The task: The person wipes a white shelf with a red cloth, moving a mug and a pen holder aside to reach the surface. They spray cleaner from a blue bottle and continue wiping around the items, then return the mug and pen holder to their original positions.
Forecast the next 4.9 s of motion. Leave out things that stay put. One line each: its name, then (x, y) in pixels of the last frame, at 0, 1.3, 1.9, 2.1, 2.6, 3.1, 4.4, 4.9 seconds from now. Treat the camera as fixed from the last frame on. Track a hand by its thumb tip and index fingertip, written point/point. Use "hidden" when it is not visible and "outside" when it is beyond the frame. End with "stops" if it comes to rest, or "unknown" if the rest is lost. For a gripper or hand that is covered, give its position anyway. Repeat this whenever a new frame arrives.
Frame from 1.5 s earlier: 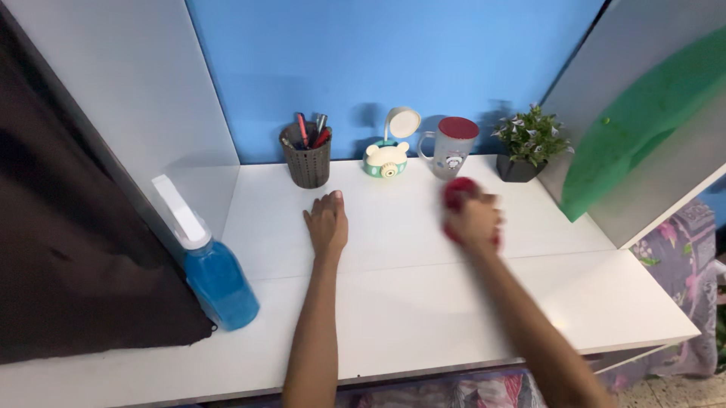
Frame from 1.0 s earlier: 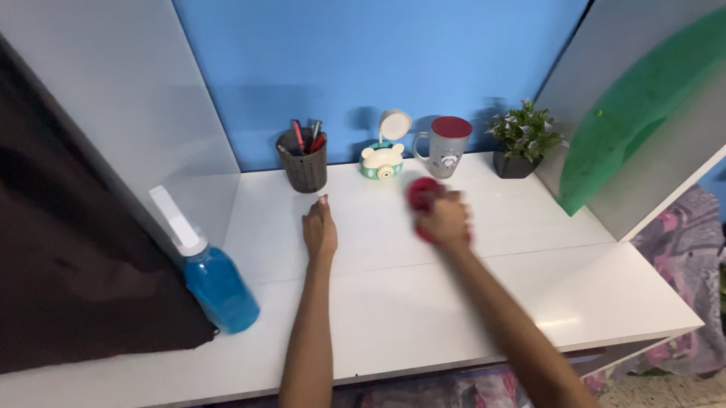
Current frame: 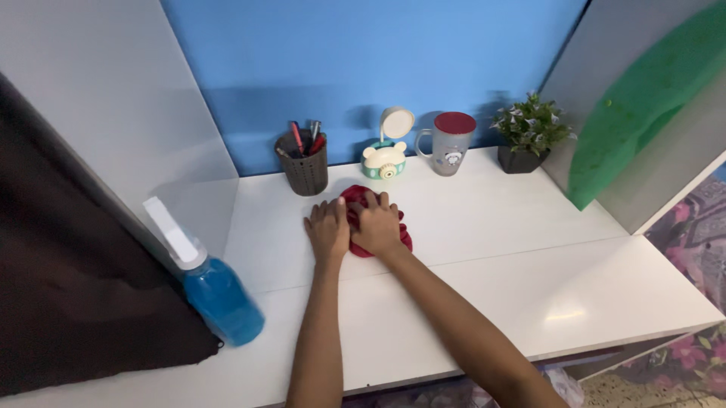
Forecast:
red cloth: (373, 222) (514, 211) (417, 205) (502, 204) (369, 228) (521, 204) (371, 227) (526, 212)
right hand: (351, 228)/(352, 205) (489, 201)/(503, 193) (407, 214)/(410, 192) (477, 203)/(486, 184) (350, 233)/(356, 211) (492, 198)/(504, 184) (349, 224)/(356, 210) (500, 199)/(511, 185)

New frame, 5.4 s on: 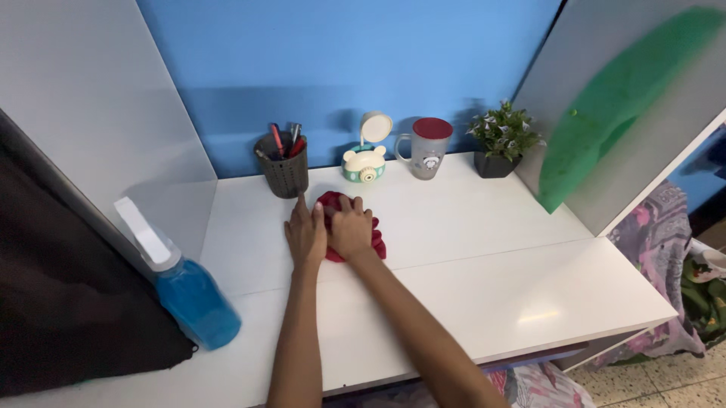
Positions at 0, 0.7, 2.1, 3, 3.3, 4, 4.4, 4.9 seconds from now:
red cloth: (346, 227) (455, 216) (382, 360) (390, 362) (381, 244) (441, 213) (376, 226) (476, 193)
left hand: (321, 206)/(302, 193) (330, 209)/(320, 206) (320, 209)/(318, 208) (324, 213)/(321, 211) (322, 208)/(319, 207) (333, 210)/(322, 207) stops
right hand: (326, 223)/(331, 212) (432, 213)/(438, 198) (376, 374)/(357, 363) (393, 399)/(368, 390) (369, 254)/(360, 236) (424, 211)/(430, 196) (361, 231)/(358, 213) (455, 186)/(460, 177)

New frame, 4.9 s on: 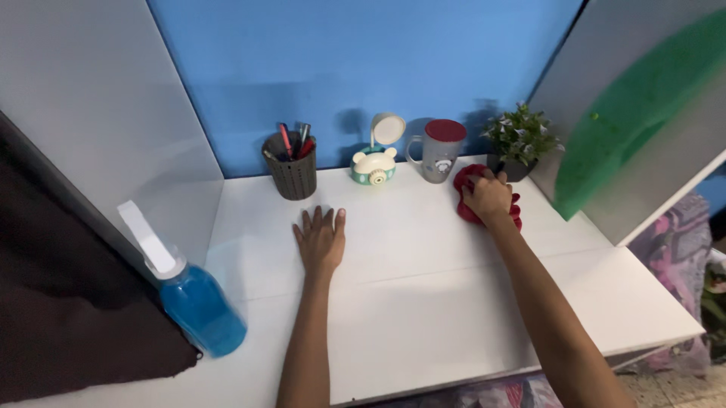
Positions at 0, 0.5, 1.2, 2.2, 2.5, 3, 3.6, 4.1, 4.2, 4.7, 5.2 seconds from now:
red cloth: (485, 197) (477, 178) (440, 233) (400, 251) stops
right hand: (465, 190)/(469, 180) (452, 168)/(459, 161) (421, 229)/(421, 212) (487, 172)/(549, 152) (492, 175)/(517, 150) (497, 178)/(525, 154) (435, 176)/(473, 139) (428, 174)/(453, 147) (427, 173)/(451, 147) (401, 193)/(417, 163) (358, 172)/(383, 126)

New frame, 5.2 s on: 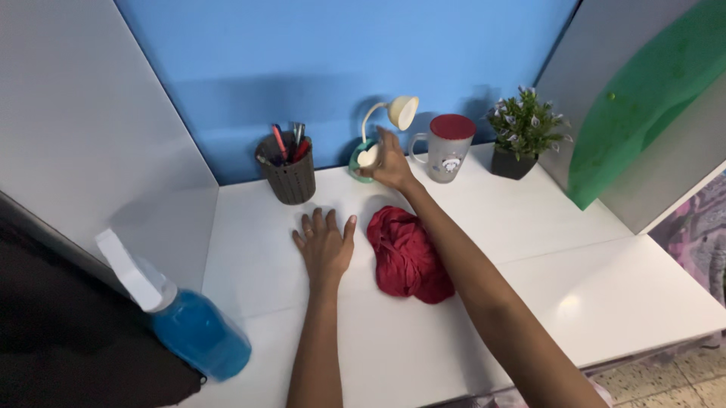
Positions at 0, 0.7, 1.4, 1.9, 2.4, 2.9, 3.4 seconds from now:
red cloth: (406, 256) (406, 256) (395, 311) (397, 312) stops
small bear-shaped desk lamp: (368, 158) (371, 174) stops
left hand: (352, 220)/(329, 212) (351, 226)/(329, 217) (365, 220)/(360, 241) stops
right hand: (358, 174)/(382, 124) (381, 202)/(399, 188) (361, 296)/(356, 286) (363, 296)/(359, 285) (364, 297)/(360, 287) (364, 297)/(360, 286) (362, 303)/(357, 288)

